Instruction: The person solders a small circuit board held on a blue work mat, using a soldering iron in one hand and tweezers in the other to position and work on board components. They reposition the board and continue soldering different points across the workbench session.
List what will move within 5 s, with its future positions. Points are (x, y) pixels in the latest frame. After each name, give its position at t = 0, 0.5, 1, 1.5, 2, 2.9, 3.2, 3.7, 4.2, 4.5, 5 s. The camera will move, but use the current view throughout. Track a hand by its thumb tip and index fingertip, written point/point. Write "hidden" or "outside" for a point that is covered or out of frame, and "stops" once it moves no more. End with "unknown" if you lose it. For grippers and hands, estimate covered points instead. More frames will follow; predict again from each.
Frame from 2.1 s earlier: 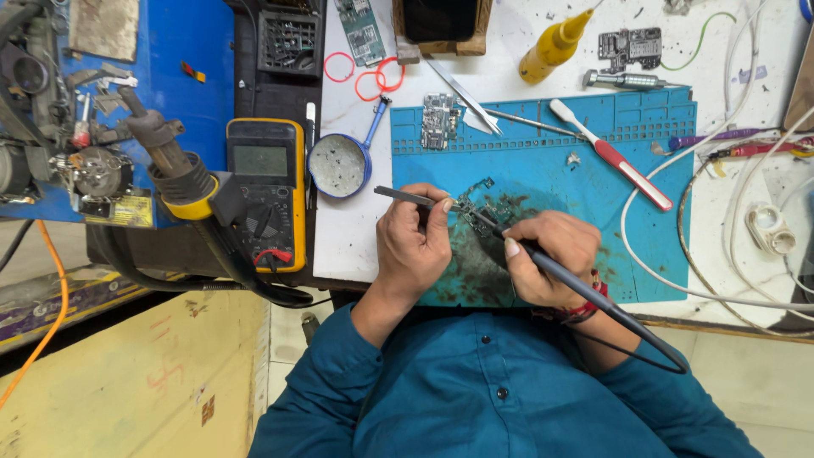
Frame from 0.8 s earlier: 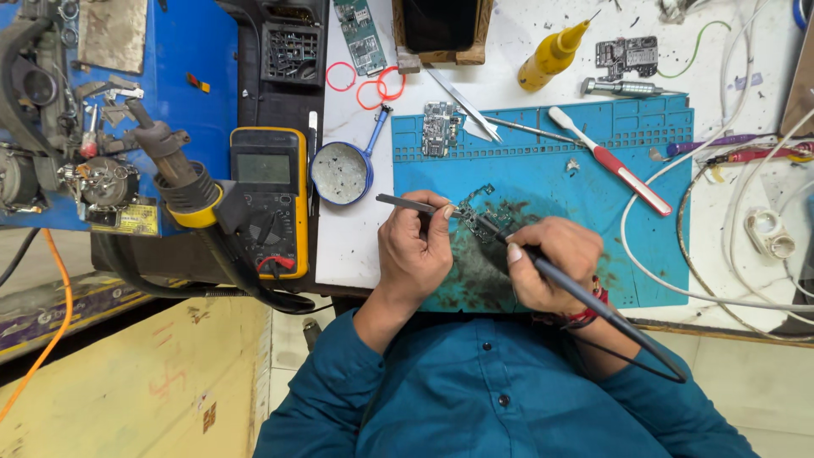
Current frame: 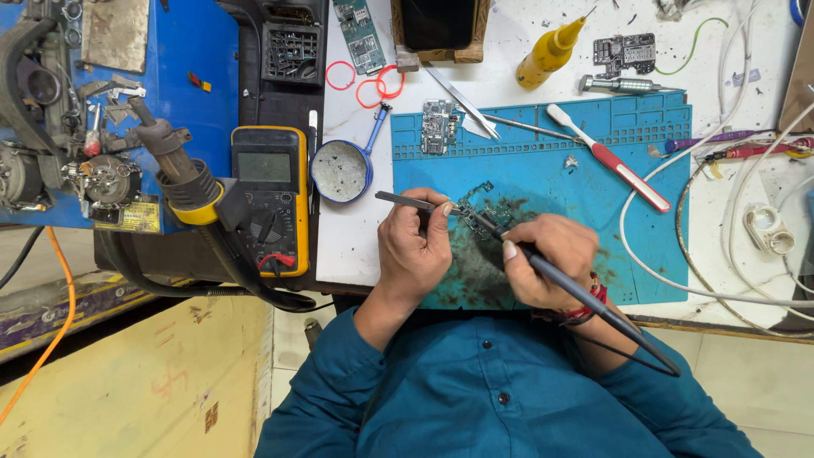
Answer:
soldering iron: (537, 262) (536, 263) (520, 239) (504, 244) (508, 245) (514, 243) (529, 235) (554, 248) (542, 251) stops
metal tweezers: (418, 204) (419, 203) (412, 199) (303, 192) (305, 192) (301, 191) (288, 202) (415, 204) stops
green circuit board with long thin arm: (474, 220) (474, 220) (476, 211) (466, 202) (468, 205) stops
left hand: (447, 203)/(440, 199) (447, 202)/(440, 201) (440, 200)/(435, 195) (328, 179)/(317, 172) (331, 176)/(323, 172) (326, 177)/(316, 172) (327, 189)/(317, 186) (445, 199)/(441, 193) stops
right hand: (510, 240)/(513, 237) (512, 239)/(514, 235) (502, 239)/(497, 201) (478, 230)/(481, 201) (479, 229)/(485, 203) (482, 226)/(490, 201) (499, 217)/(523, 186) (518, 219)/(522, 209) (507, 224)/(510, 219) stops

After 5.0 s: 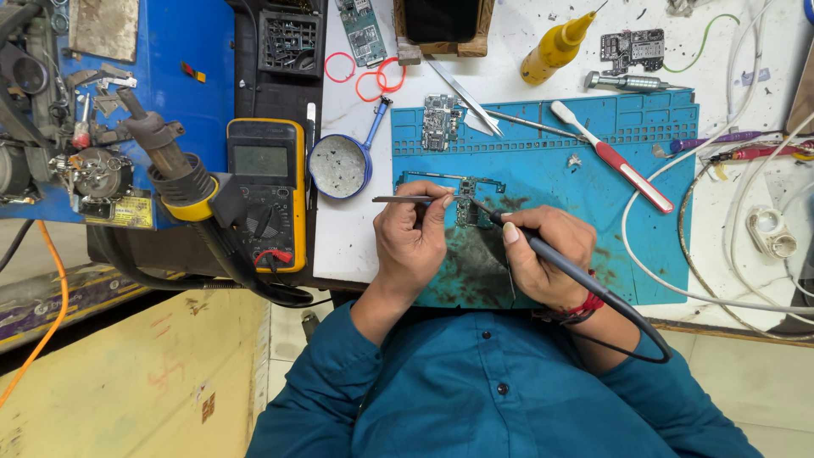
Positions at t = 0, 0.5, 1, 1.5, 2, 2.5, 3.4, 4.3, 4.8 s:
soldering iron: (542, 249) (540, 251) (617, 235) (508, 235) (537, 232) (525, 238) (541, 246) (531, 250) (530, 251)
metal tweezers: (417, 198) (417, 197) (413, 194) (400, 194) (408, 208) (416, 212) stops
left hand: (447, 194)/(441, 190) (446, 194)/(442, 190) (444, 190)/(438, 186) (431, 192)/(423, 184) (436, 201)/(427, 194) (446, 200)/(438, 200) stops
right hand: (507, 222)/(510, 219) (510, 224)/(511, 219) (570, 201)/(577, 195) (483, 225)/(487, 194) (500, 211)/(513, 180) (493, 214)/(499, 192) (504, 221)/(511, 212) (495, 226)/(501, 219) (493, 227)/(499, 220)

